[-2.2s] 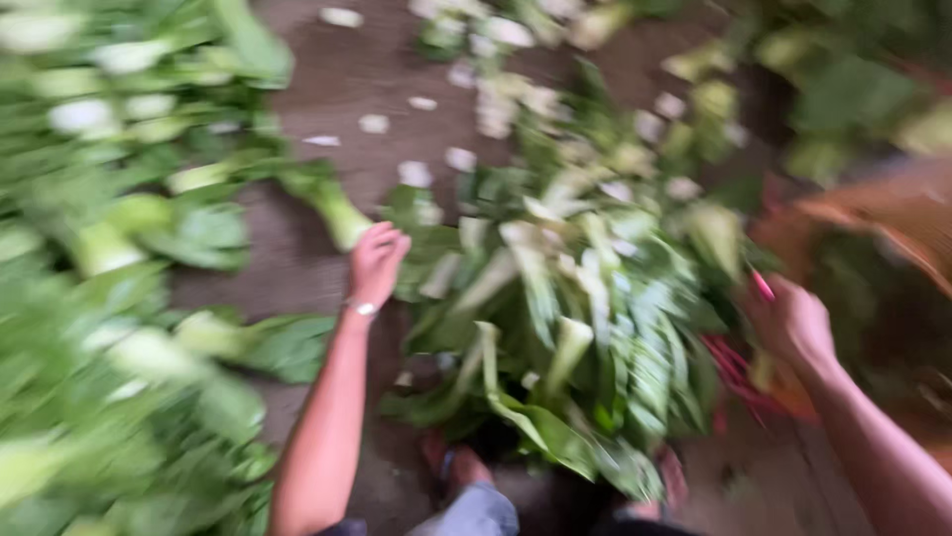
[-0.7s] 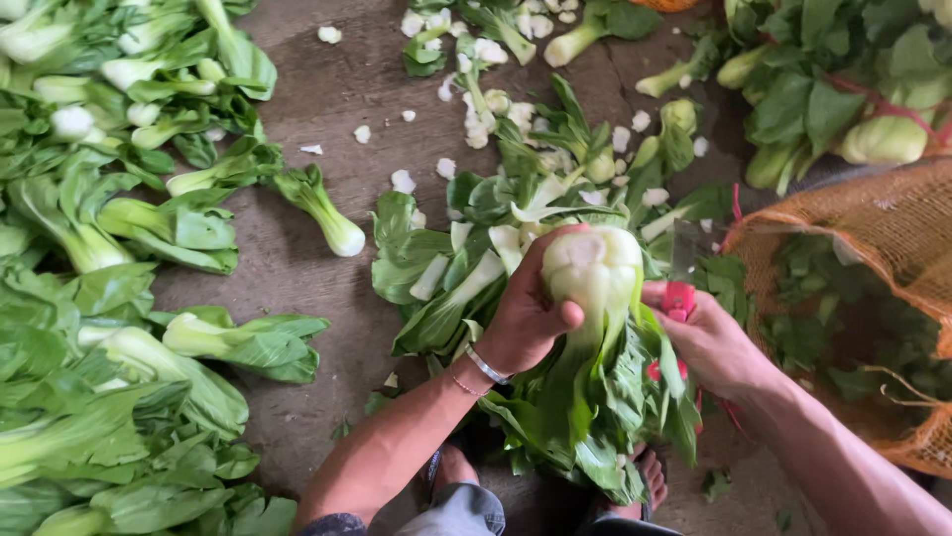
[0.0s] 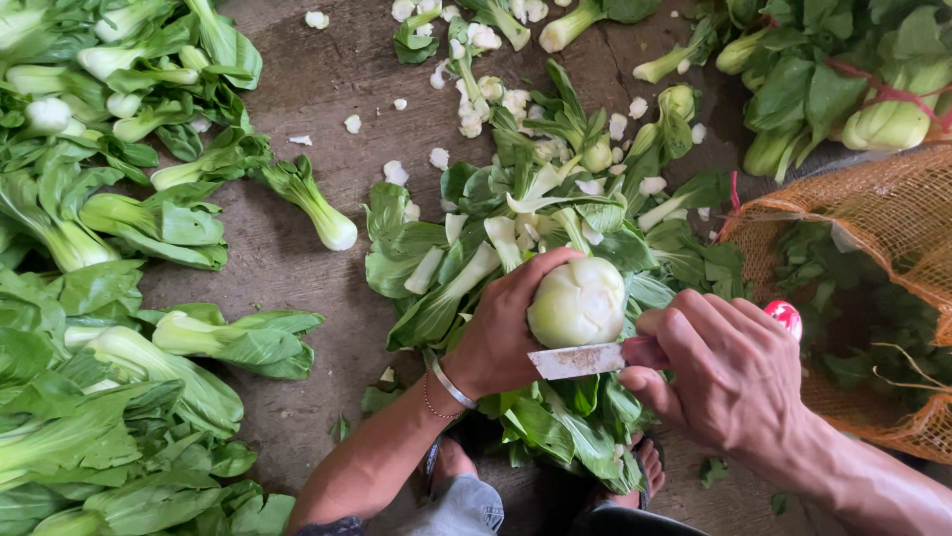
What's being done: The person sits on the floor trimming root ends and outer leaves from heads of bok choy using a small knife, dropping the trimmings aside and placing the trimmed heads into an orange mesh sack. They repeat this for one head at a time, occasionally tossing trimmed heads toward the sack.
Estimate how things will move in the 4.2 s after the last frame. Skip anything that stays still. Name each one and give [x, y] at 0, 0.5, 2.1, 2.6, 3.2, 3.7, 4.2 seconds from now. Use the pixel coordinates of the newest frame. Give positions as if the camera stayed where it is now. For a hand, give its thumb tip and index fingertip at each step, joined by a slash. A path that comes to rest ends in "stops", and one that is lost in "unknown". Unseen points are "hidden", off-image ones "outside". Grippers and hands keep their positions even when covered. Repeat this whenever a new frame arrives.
small knife with pink handle: [632, 353] [631, 358] [785, 351] [915, 308] [894, 341] [859, 334] [900, 299]
left hand: [604, 356]/[581, 251] [604, 381]/[577, 271] unknown
right hand: [616, 371]/[653, 338] [610, 376]/[652, 350] [770, 364]/[784, 356] [902, 306]/[898, 302] [872, 330]/[878, 332] [857, 327]/[859, 321] [825, 304]/[848, 285]

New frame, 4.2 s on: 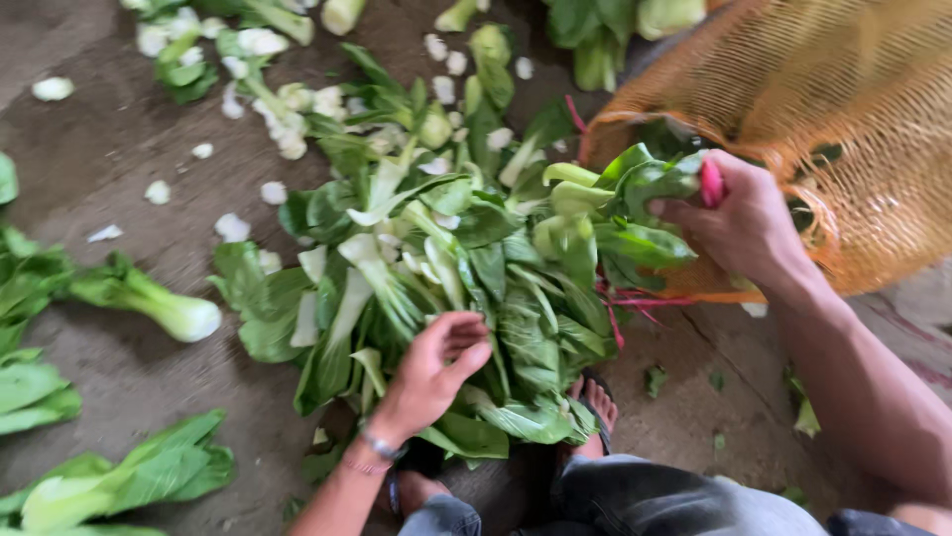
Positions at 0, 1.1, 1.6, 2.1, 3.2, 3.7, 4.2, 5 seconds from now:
small knife with pink handle: [711, 182] [520, 263] [519, 292] [517, 285] [493, 337] [549, 225] [630, 227] [567, 186]
slender bok choy head: [610, 201] [477, 314] [476, 341] [457, 324] [458, 355] [399, 352] hidden hidden
medium bok choy head: [583, 241] [544, 204] [544, 204] [544, 204] [544, 204] [544, 204] [544, 204] [563, 207]
left hand: [485, 349]/[482, 317] [488, 350]/[436, 318] [470, 361]/[482, 320] [480, 355]/[483, 299] [488, 374]/[480, 342] [405, 333]/[396, 318] outside [329, 339]/[344, 309]
right hand: [658, 208]/[670, 184] [488, 332]/[477, 283] [507, 362]/[496, 319] [501, 334]/[490, 279] [492, 329]/[514, 309] [566, 238]/[574, 242] [617, 233]/[641, 251] [566, 233]/[563, 172]

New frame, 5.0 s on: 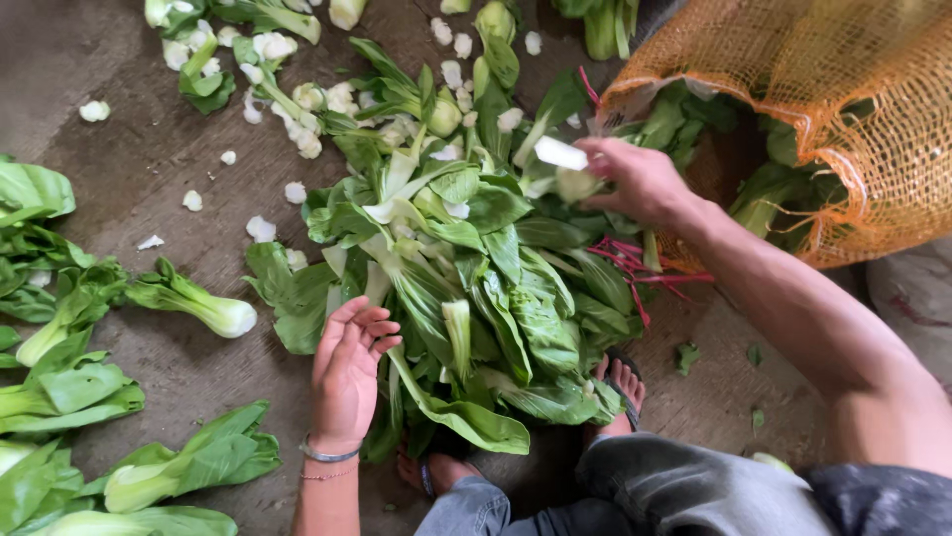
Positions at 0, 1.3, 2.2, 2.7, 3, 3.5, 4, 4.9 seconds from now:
small knife with pink handle: [586, 159] [508, 311] [509, 331] [536, 195] [549, 225] [660, 233] [628, 238] [524, 255]
medium bok choy head: [580, 182] [397, 316] [441, 342] [454, 389] [376, 363] hidden hidden hidden
round bok choy head: [762, 208] [762, 208] [762, 208] [762, 208] [762, 208] [762, 208] [758, 209] [393, 325]
left hand: [353, 328]/[367, 298] [442, 348]/[421, 258] [483, 375]/[457, 291] [484, 414]/[469, 323] [347, 332]/[379, 303] [150, 303]/[151, 277] [366, 294]/[348, 257] [491, 354]/[429, 240]
right hand: [587, 209]/[580, 146] [507, 341]/[482, 264] [504, 341]/[536, 302] [534, 214]/[571, 217] [558, 229]/[586, 240] [639, 241]/[652, 244] [723, 233]/[725, 181] [520, 303]/[483, 236]

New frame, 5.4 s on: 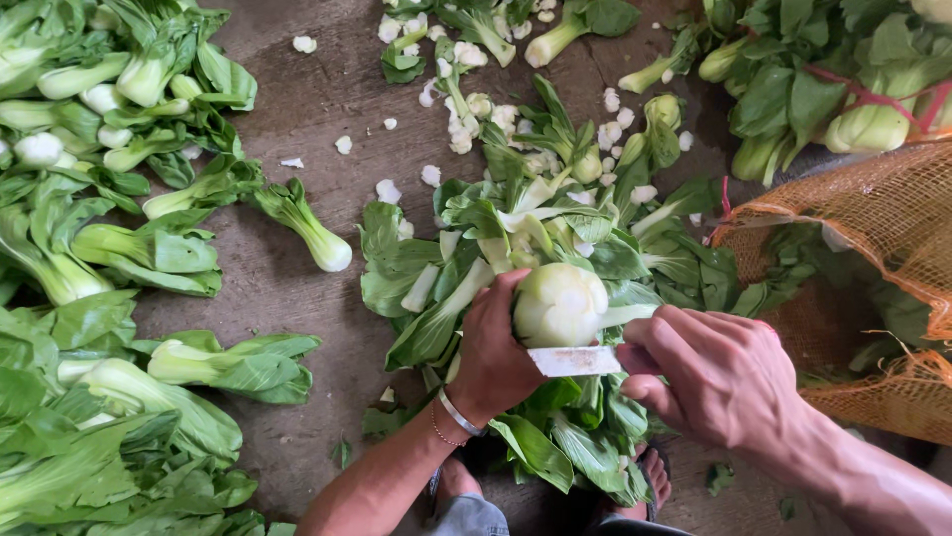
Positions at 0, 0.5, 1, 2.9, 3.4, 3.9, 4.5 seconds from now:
small knife with pink handle: [613, 359] [612, 364] [609, 362] [728, 291] [791, 300] [858, 310] [870, 313]
round bok choy head: [561, 310] [586, 319] [584, 335] [289, 373] hidden hidden hidden
left hand: [593, 349]/[538, 273] [607, 373]/[560, 288] [591, 379]/[546, 303] [349, 373]/[341, 355] unknown
right hand: [618, 382]/[640, 350] [612, 379]/[640, 354] [613, 375]/[640, 346] [716, 305]/[730, 299] [867, 295]/[879, 286] [884, 315]/[871, 313] [848, 333]/[876, 345]

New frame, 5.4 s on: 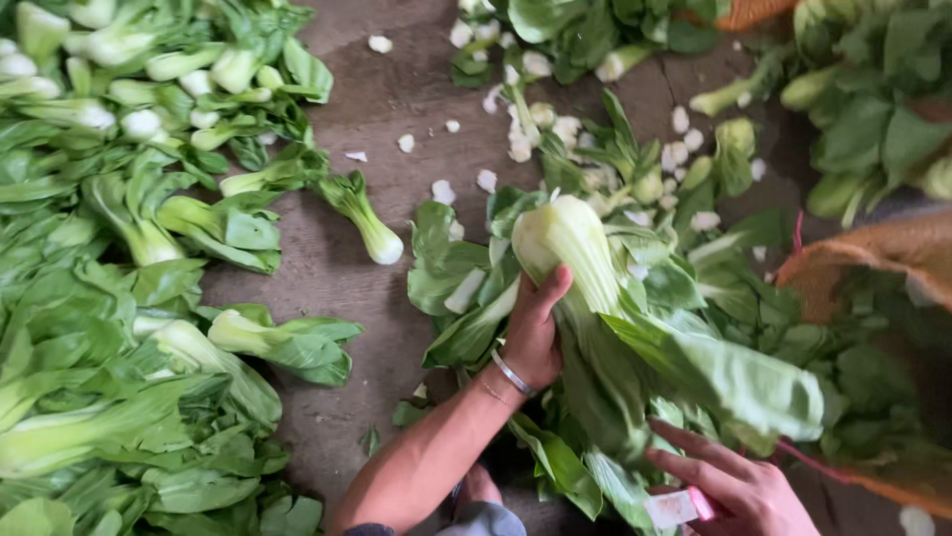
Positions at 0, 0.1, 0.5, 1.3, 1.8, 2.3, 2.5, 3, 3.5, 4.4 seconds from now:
small knife with pink handle: [692, 506] [738, 483] [749, 365] [717, 336] [655, 344] [651, 361] [650, 364] [649, 383] [644, 372] [652, 406]
large leafy bok choy head: [588, 290] [572, 255] [655, 332] [616, 306] [582, 291] [604, 318] [604, 320] [601, 352] [593, 351] [604, 349]
left hand: [564, 273]/[564, 234] [573, 268]/[546, 203] [642, 380]/[627, 271] [606, 358]/[608, 249] [575, 347]/[589, 256] [608, 385]/[617, 296] [611, 390]/[618, 298] [608, 411]/[605, 310] [595, 408]/[596, 326] [623, 401]/[581, 305]
right hand: [685, 517]/[672, 462] [717, 496]/[705, 451] [678, 404]/[717, 297] [677, 382]/[685, 282] [645, 373]/[676, 322] [652, 383]/[678, 359] [655, 382]/[687, 360] [656, 401]/[690, 375] [648, 390]/[675, 368] [660, 423]/[672, 403]

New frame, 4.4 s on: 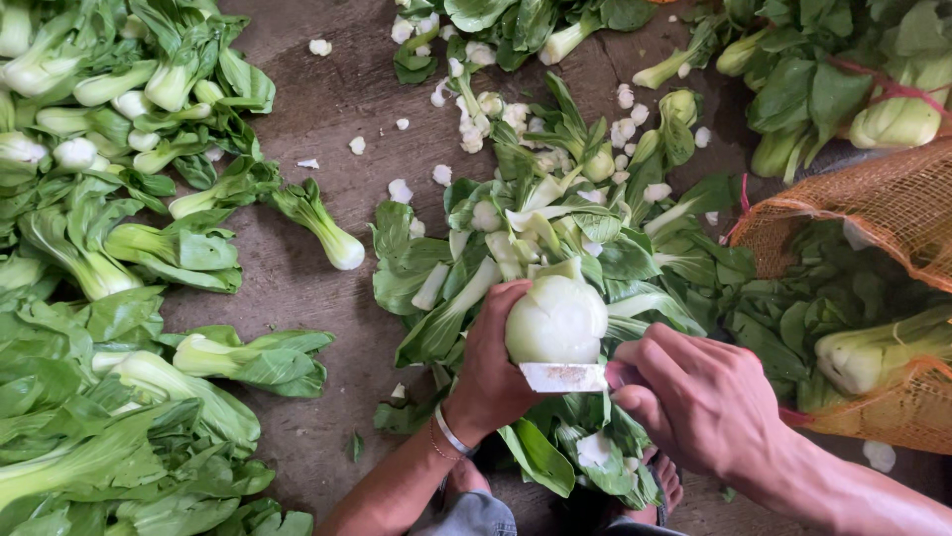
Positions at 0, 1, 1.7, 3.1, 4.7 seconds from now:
small knife with pink handle: [605, 377] [644, 347] [605, 417] [753, 301] [941, 373]
large leafy bok choy head: [556, 328] [590, 400] [570, 378] [230, 386] hidden
large pale bok choy head: [873, 354] [873, 354] [873, 354] [873, 354] [934, 345]
left hand: [581, 375]/[530, 287] [592, 425]/[570, 349] [586, 407]/[545, 332] [259, 352]/[229, 330] unknown
right hand: [613, 392]/[625, 371] [660, 356]/[671, 349] [612, 435]/[635, 404] [743, 323]/[764, 321] [855, 370]/[925, 327]

